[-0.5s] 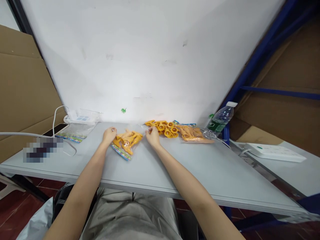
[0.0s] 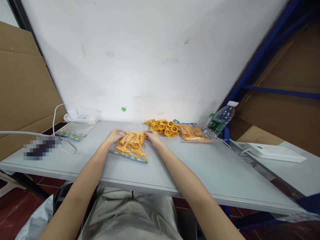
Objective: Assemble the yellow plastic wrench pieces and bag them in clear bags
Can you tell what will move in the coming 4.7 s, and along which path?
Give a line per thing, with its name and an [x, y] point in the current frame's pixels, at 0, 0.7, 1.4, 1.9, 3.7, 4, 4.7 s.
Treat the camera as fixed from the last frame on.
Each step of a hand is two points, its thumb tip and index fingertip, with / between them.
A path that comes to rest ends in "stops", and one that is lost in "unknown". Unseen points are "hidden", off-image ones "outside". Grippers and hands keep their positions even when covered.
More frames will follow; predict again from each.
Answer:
clear bag filled with yellow pieces: [130, 145] [132, 146] [133, 149] [133, 149] [167, 118] [177, 122] [195, 129]
left hand: [126, 135]/[124, 132] [123, 130]/[120, 130] [125, 132]/[123, 131] [122, 132]/[123, 133] [116, 129]/[117, 125] stops

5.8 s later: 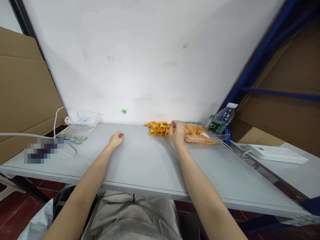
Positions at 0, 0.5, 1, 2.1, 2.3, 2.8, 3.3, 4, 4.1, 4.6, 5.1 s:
clear bag with blue header: [77, 133] [77, 133] [77, 131] [124, 131] [125, 131] [123, 131] [121, 132] [117, 132] [117, 131] [117, 132] [123, 134]
yellow plastic wrench piece: hidden hidden hidden hidden hidden [151, 130] [151, 128] [141, 137] [142, 137] [142, 137] [138, 138]
left hand: [122, 137]/[124, 135] [114, 133]/[116, 129] [90, 134]/[89, 133] [114, 138]/[122, 137] [118, 136]/[122, 137] [121, 136]/[119, 135] [119, 137]/[117, 133] [115, 137]/[117, 133] [118, 136]/[121, 132] [129, 136]/[128, 135] [134, 135]/[134, 137]
right hand: [172, 124]/[169, 121] [147, 139]/[147, 140] [147, 139]/[147, 140] [148, 137]/[147, 138] [152, 135]/[149, 132] [149, 136]/[152, 133] [153, 131]/[153, 129] [150, 140]/[147, 134] [149, 140]/[147, 134] [148, 140]/[147, 135] [140, 141]/[140, 137]

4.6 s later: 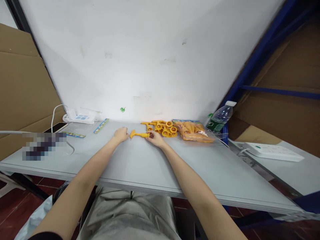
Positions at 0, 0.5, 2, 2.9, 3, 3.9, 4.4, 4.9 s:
clear bag with blue header: [114, 130] [120, 132] [125, 133] [118, 130] [118, 130] [116, 131] [121, 134] [127, 137]
yellow plastic wrench piece: [140, 135] [136, 136] [121, 134] [113, 132] [113, 132] [112, 133] [117, 135] [124, 139]
yellow plastic wrench piece: hidden hidden hidden [146, 126] [146, 128] [142, 127] [133, 133] [133, 134]
left hand: [127, 134]/[127, 133] [132, 133]/[132, 135] [110, 129]/[113, 126] [112, 130]/[114, 131] [112, 130]/[114, 131] [110, 130]/[111, 130] [117, 132]/[115, 129] [124, 135]/[124, 131]
right hand: [146, 138]/[146, 133] [138, 139]/[139, 135] [124, 139]/[123, 135] [147, 131]/[146, 129] [148, 131]/[147, 128] [148, 127]/[148, 126] [137, 137]/[137, 131] [138, 138]/[137, 135]

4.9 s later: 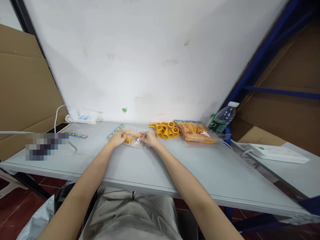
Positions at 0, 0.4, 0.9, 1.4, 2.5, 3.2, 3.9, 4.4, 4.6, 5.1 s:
clear bag with blue header: [129, 137] [132, 138] [132, 138] [128, 136] [123, 133] [124, 135] [127, 139] stops
yellow plastic wrench piece: [135, 135] [135, 132] [134, 132] [128, 130] [123, 128] [124, 129] [127, 133] stops
yellow plastic wrench piece: hidden hidden hidden [154, 126] [145, 133] [144, 136] [140, 133] stops
left hand: [125, 135]/[125, 132] [128, 136]/[130, 133] [129, 136]/[129, 134] [125, 134]/[124, 133] [120, 133]/[119, 133] [121, 134]/[120, 135] [124, 135]/[126, 131] [121, 133]/[122, 130] [121, 133]/[121, 130] [121, 133]/[123, 133]
right hand: [139, 139]/[139, 135] [139, 137]/[139, 135] [138, 136]/[139, 134] [149, 128]/[146, 128] [140, 135]/[139, 131] [148, 136]/[145, 133] [145, 135]/[146, 136] stops

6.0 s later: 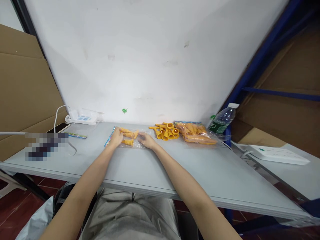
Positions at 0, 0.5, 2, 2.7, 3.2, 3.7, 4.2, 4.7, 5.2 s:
yellow plastic wrench piece: [155, 129] [156, 129] [144, 137] [141, 137] [138, 138] [138, 137] [134, 139] [133, 137] hidden
right hand: [139, 140]/[135, 134] [156, 131]/[154, 128] [144, 140]/[143, 137] [147, 140]/[145, 139] [144, 140]/[142, 140] [143, 140]/[142, 140] [144, 141]/[144, 144] [146, 138]/[144, 140] [159, 128]/[157, 125]

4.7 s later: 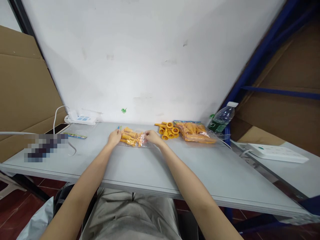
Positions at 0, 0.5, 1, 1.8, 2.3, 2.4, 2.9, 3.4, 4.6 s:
yellow plastic wrench piece: [161, 125] [161, 125] [158, 127] [147, 130] [143, 137] [144, 135] [140, 134] [140, 135] [136, 136]
right hand: [146, 138]/[144, 140] [159, 127]/[156, 125] [161, 133]/[159, 129] [141, 133]/[142, 129] [148, 138]/[143, 134] [149, 136]/[145, 135] [146, 137]/[142, 134] [143, 138]/[141, 135] [141, 137]/[143, 134]

